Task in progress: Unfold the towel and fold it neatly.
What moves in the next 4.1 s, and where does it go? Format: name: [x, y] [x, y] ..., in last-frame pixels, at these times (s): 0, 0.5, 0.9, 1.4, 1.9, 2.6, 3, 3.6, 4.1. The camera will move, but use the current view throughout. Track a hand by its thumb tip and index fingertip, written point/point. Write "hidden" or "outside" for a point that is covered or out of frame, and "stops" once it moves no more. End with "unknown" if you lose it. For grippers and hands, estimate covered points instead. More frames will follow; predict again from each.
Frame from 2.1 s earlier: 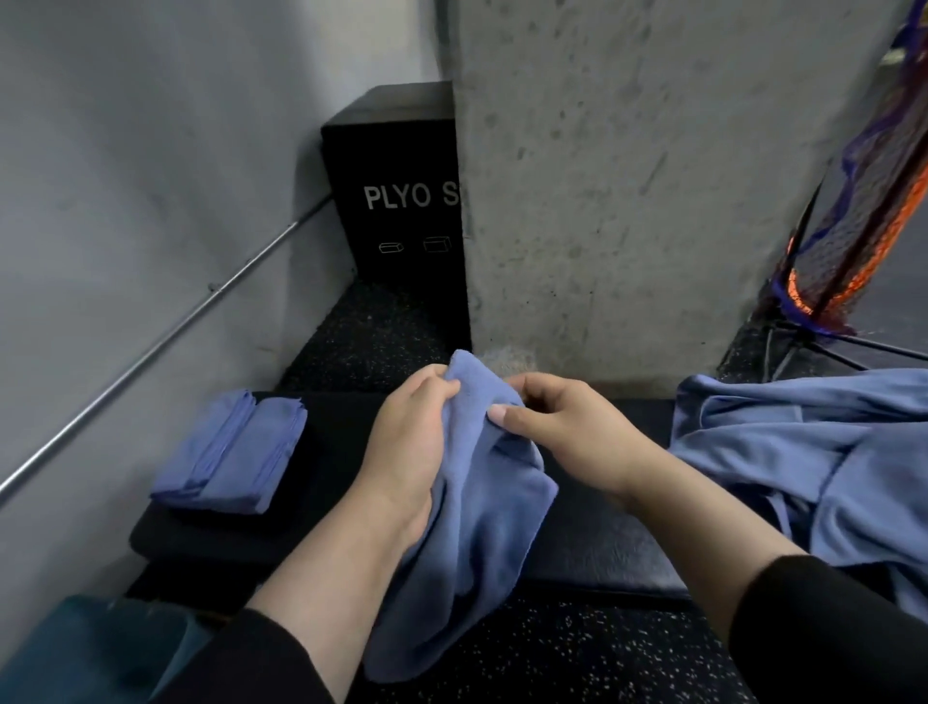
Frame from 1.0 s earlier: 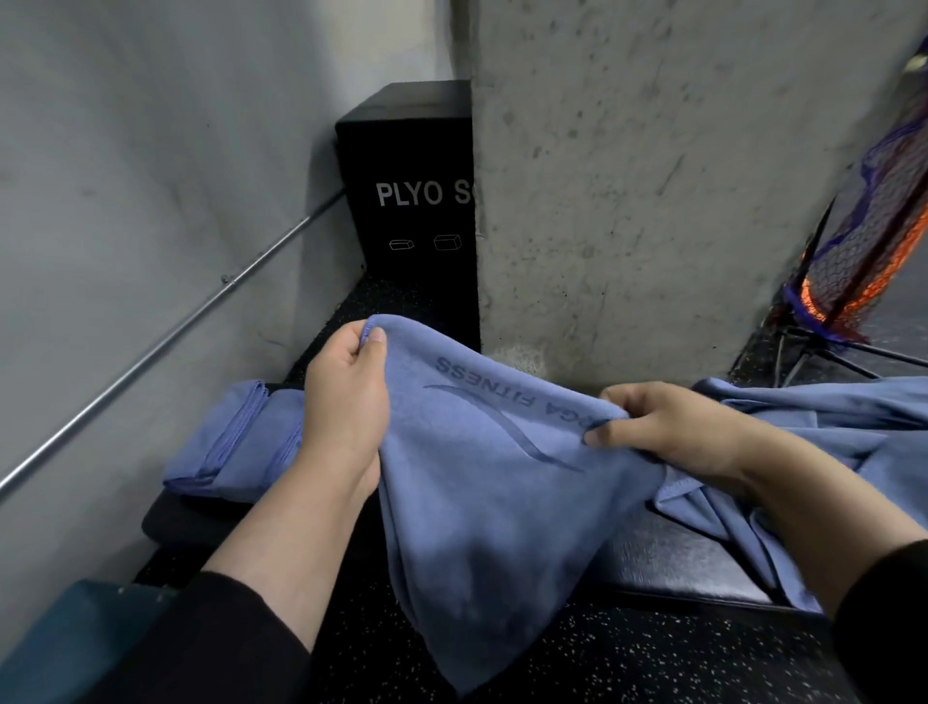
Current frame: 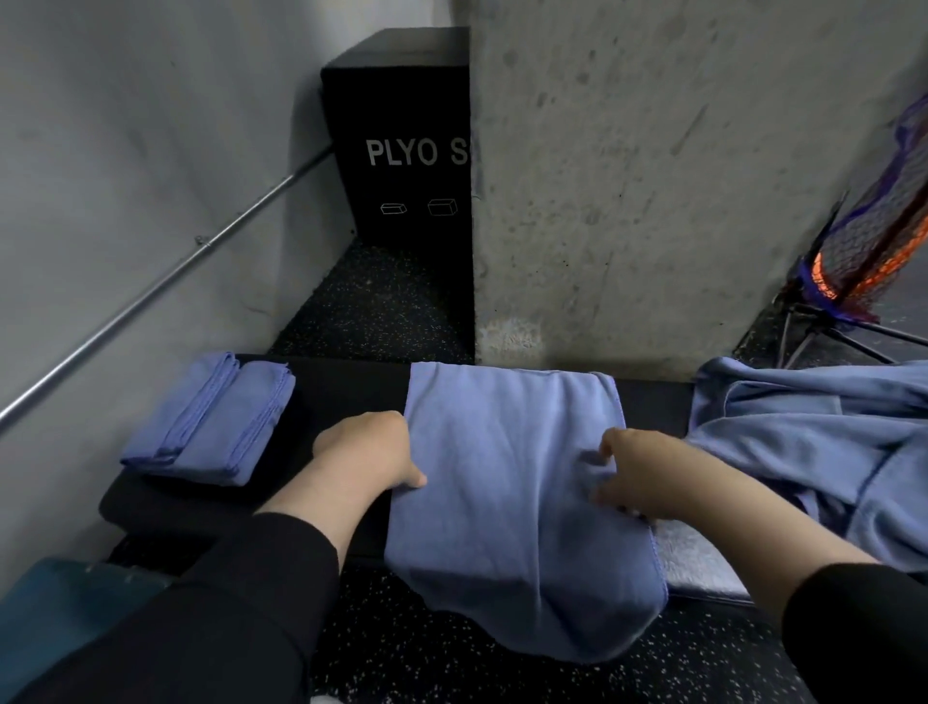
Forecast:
blue microfiber towel: [519, 501] [513, 495] [509, 487] [503, 489] [504, 474] [507, 466] [505, 443] [515, 537] [502, 467]
left hand: [420, 474]/[391, 455] [394, 392]/[405, 394] [426, 437]/[416, 421] [396, 396]/[388, 404] [433, 468]/[422, 456] [415, 542]/[414, 515] [422, 495]/[428, 494] [392, 554]/[378, 592] [379, 399]/[381, 425]
right hand: [598, 487]/[609, 466] [619, 418]/[618, 419] [588, 460]/[602, 441] [621, 431]/[618, 422] [553, 488]/[571, 477] [623, 541]/[618, 536] [623, 473]/[617, 471] [685, 587]/[671, 596] [611, 405]/[609, 417]

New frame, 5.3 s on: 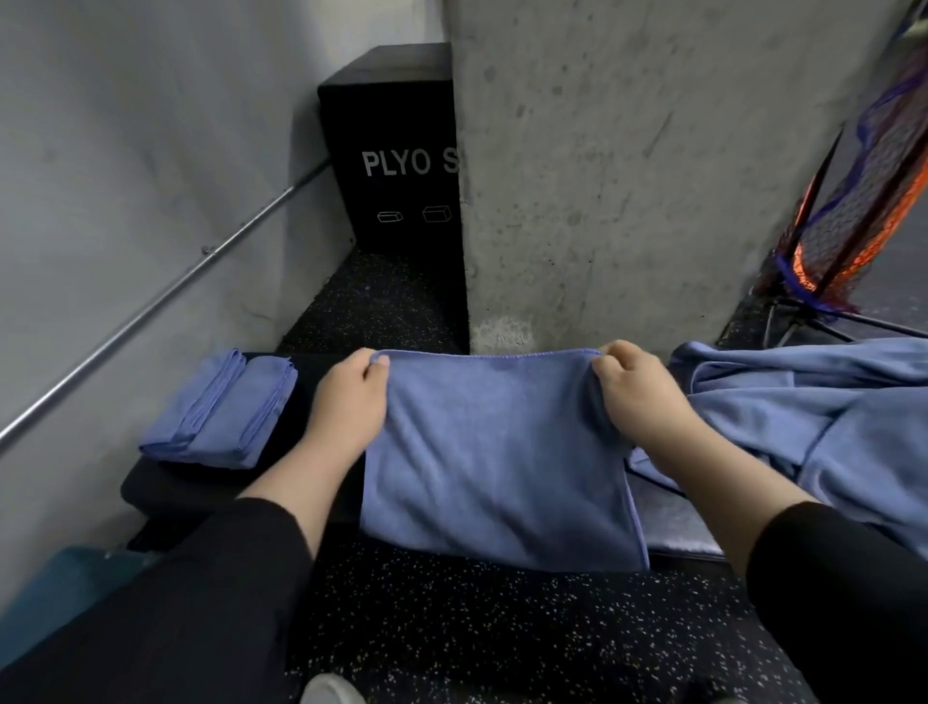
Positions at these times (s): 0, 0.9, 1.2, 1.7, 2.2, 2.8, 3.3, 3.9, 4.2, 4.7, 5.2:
blue microfiber towel: [500, 456] [487, 486] [490, 468] [497, 460] [501, 470] [478, 436] [493, 437] [485, 424] [493, 437] stops
left hand: [378, 356]/[379, 386] [361, 401]/[363, 425] [384, 358]/[379, 388] [390, 362]/[380, 387] [401, 388]/[411, 373] [335, 331]/[339, 343] [263, 282]/[270, 302] [340, 285]/[347, 316] [400, 348]/[403, 327] [407, 479]/[412, 433] [427, 525]/[423, 488]
right hand: [603, 357]/[595, 375] [605, 385]/[614, 411] [583, 359]/[579, 374] [584, 354]/[592, 364] [570, 393]/[571, 380] [597, 331]/[626, 329] [708, 291]/[759, 300] [624, 280]/[638, 287] [559, 359]/[574, 336] [566, 494]/[568, 485] [597, 495]/[609, 501]

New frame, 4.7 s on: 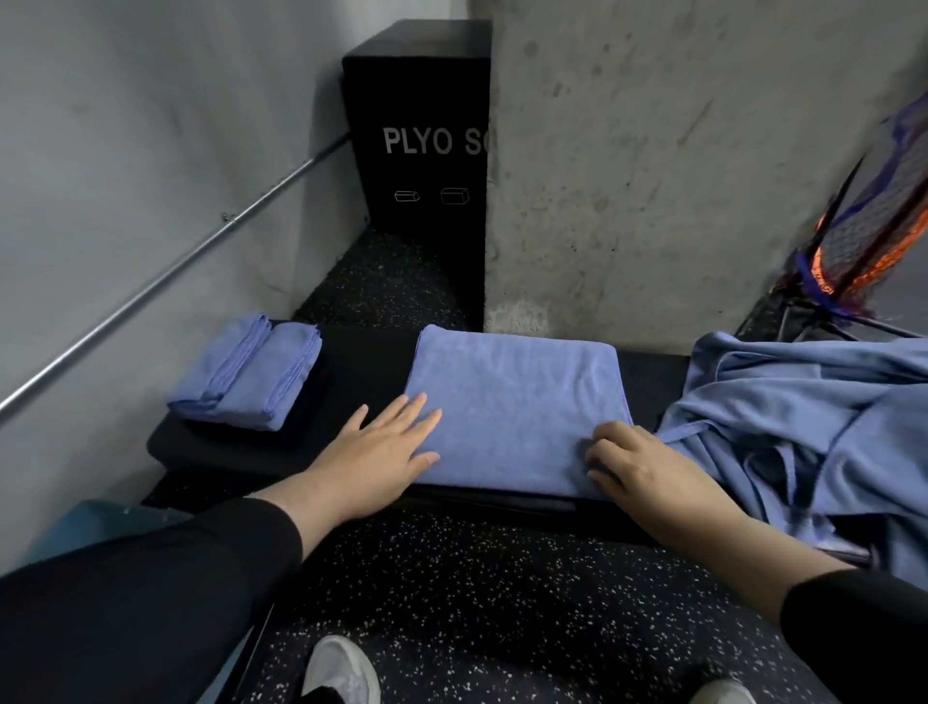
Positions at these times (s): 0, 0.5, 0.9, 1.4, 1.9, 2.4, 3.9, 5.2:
blue microfiber towel: [516, 411] [517, 412] [517, 397] [507, 459] [505, 432] [507, 429] [511, 411] [509, 412]
left hand: [432, 449]/[437, 405] [454, 492]/[447, 459] [412, 444]/[420, 451] [378, 441]/[364, 458] [402, 371]/[390, 388] [453, 384]/[448, 385] [463, 399]/[459, 369] [491, 518]/[500, 467]
right hand: [589, 471]/[591, 463] [622, 473]/[633, 480] [627, 445]/[634, 448] [636, 446]/[629, 465] [613, 377]/[612, 387] [570, 402]/[569, 390] [541, 473]/[550, 480] [570, 496]/[560, 481]

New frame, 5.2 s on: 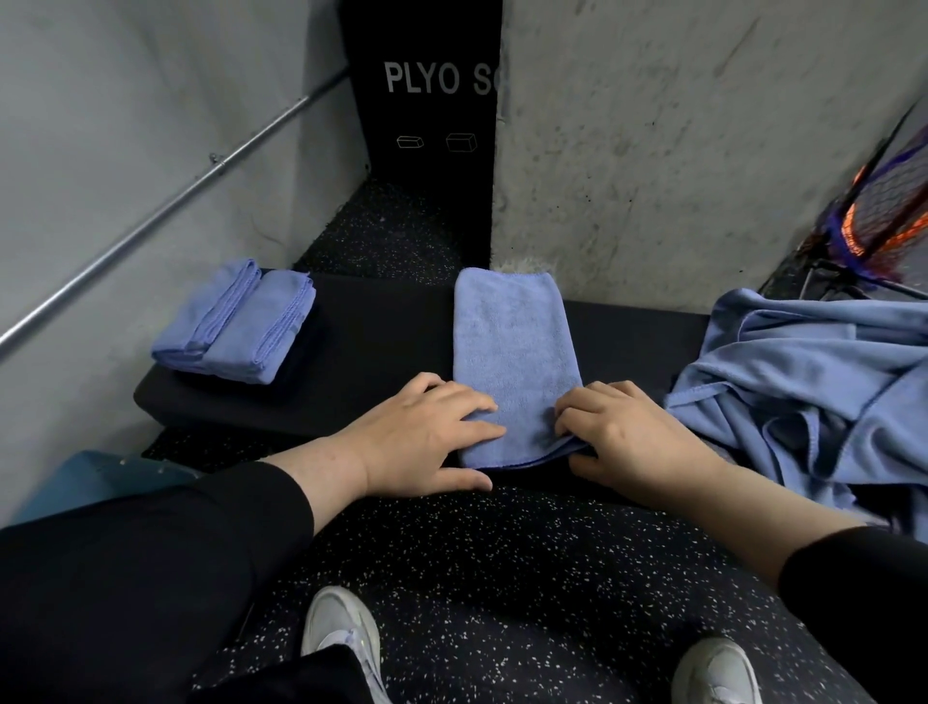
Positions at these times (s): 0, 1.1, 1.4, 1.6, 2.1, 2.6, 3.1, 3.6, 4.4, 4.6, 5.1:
blue microfiber towel: [513, 369] [517, 399] [509, 375] [508, 378] [504, 380] [506, 377] [506, 375] [509, 361] [503, 340] [463, 342] [305, 305]
left hand: [491, 478]/[501, 425] [453, 364]/[439, 385] [452, 328]/[447, 345] [453, 332]/[442, 328] [485, 388]/[484, 340] [485, 419]/[487, 378] [467, 391]/[451, 395] [484, 356]/[491, 340] [480, 360]/[467, 333] [446, 360]/[433, 351] [315, 334]/[310, 334]
right hand: [575, 457]/[564, 442] [570, 367]/[573, 390] [558, 334]/[578, 355] [548, 351]/[570, 350] [514, 403]/[514, 354] [543, 443]/[531, 395] [538, 412]/[546, 384] [545, 363]/[535, 349] [550, 293]/[536, 313] [503, 324]/[496, 322] [372, 268]/[377, 277]

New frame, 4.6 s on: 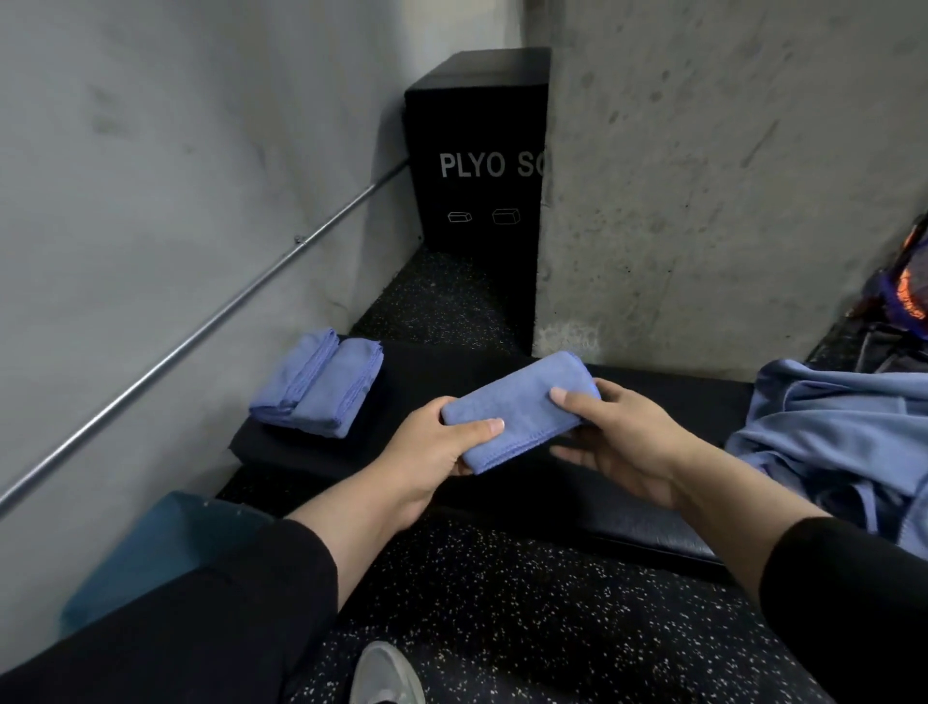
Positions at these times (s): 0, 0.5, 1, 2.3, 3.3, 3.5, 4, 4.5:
blue microfiber towel: [521, 411] [426, 376] [400, 394] [397, 386] [388, 392] stops
left hand: [502, 424]/[490, 415] [389, 398]/[384, 397] [359, 418]/[330, 433] [361, 415]/[375, 424] [801, 446]/[779, 456] [837, 466]/[819, 469] [842, 465]/[825, 463] [894, 437]/[873, 390]
right hand: [553, 393]/[546, 390] [438, 342]/[441, 348] [403, 357]/[404, 360] [421, 380]/[397, 360] outside outside outside outside

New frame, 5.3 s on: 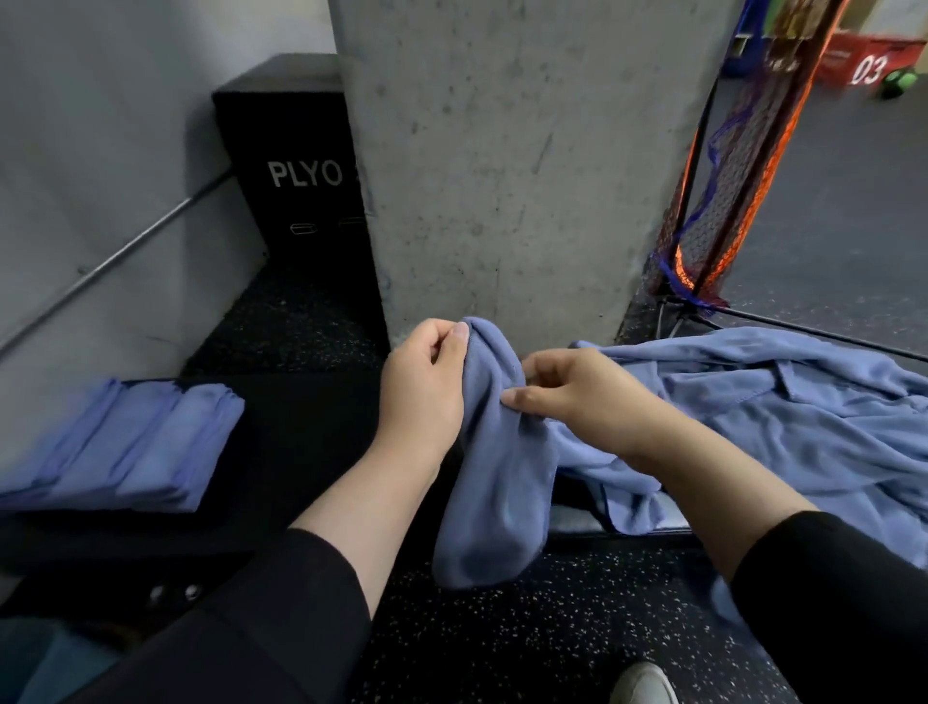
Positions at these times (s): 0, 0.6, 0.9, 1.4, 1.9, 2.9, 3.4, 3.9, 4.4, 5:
blue microfiber towel: [505, 457] [377, 454] [387, 450] [402, 457] [407, 452] [286, 563] hidden [318, 585] [409, 412] [413, 451]
left hand: [456, 325]/[471, 343] [304, 320]/[313, 351] [281, 332]/[284, 363] [406, 369]/[415, 367] [412, 360]/[423, 381] [110, 333]/[122, 291] outside [46, 208]/[81, 252] [312, 254]/[293, 239] [360, 466]/[334, 455]
right hand: [503, 395]/[517, 403] [402, 377]/[416, 373] [431, 392]/[452, 398] [440, 387]/[426, 365] [441, 375]/[428, 344] [599, 349]/[606, 385] unknown

